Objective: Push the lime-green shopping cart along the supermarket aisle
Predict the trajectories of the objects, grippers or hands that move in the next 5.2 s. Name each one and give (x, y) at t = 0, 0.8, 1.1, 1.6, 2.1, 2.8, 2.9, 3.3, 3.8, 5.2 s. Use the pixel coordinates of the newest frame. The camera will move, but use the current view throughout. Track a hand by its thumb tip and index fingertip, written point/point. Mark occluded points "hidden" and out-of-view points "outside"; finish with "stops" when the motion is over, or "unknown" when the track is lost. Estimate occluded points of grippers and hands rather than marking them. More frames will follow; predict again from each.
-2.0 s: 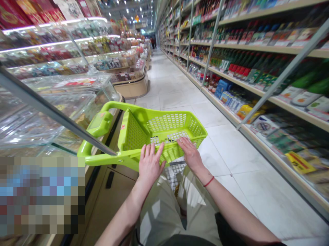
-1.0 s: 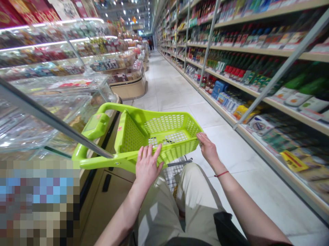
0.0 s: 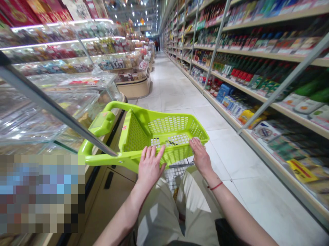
right hand: (198, 152)/(189, 140) (202, 142)/(195, 138) (196, 142)/(192, 138) (184, 151)/(176, 140) (177, 153)/(172, 141) (170, 155)/(162, 144) (171, 155)/(163, 144) (184, 154)/(176, 142) (196, 154)/(186, 140) (209, 148)/(203, 137)

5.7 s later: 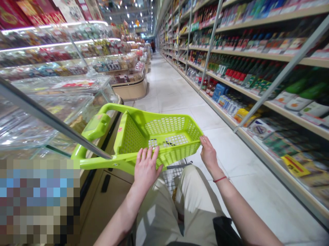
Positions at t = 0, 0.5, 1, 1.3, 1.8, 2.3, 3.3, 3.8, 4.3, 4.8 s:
right hand: (205, 148)/(199, 136) (203, 149)/(196, 138) (202, 150)/(193, 138) (189, 155)/(180, 142) (190, 154)/(180, 141) (183, 154)/(173, 143) (190, 154)/(181, 140) (200, 151)/(191, 138) (205, 147)/(197, 136) (201, 148)/(194, 137)

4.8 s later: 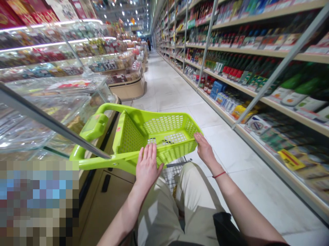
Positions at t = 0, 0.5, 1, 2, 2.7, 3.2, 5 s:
right hand: (200, 145)/(193, 134) (202, 144)/(196, 133) (198, 147)/(189, 135) (177, 154)/(168, 141) (172, 155)/(163, 142) (192, 151)/(182, 138) unknown

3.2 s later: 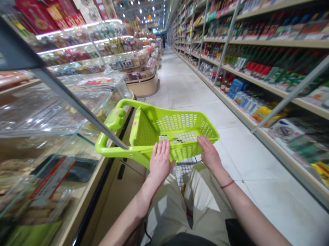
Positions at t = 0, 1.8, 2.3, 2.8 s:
black smartphone: (67, 168) (67, 168) (65, 176) outside

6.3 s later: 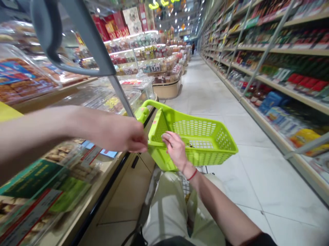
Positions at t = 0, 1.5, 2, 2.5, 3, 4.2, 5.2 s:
small white tissue: hidden (174, 142) (187, 144) (175, 143) (191, 144) (187, 145) hidden
right hand: (166, 140)/(162, 138) (177, 151)/(170, 142) (192, 154)/(184, 144) (179, 153)/(171, 142) (194, 155)/(187, 143) (191, 154)/(183, 144) (209, 159)/(199, 144)

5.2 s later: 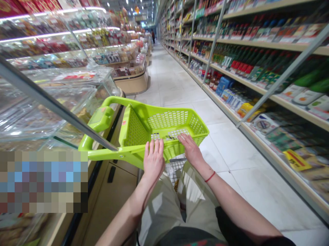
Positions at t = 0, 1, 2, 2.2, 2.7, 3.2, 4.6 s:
left hand: (161, 155)/(162, 139) (160, 156)/(163, 139) (160, 155)/(163, 140) (160, 155)/(163, 140) (161, 155)/(163, 139) (167, 155)/(169, 138) (170, 156)/(171, 138)
right hand: (188, 147)/(177, 136) (191, 146)/(180, 135) (183, 148)/(172, 137) (185, 148)/(173, 137) (197, 145)/(186, 133) (199, 143)/(189, 133) (193, 146)/(181, 135)

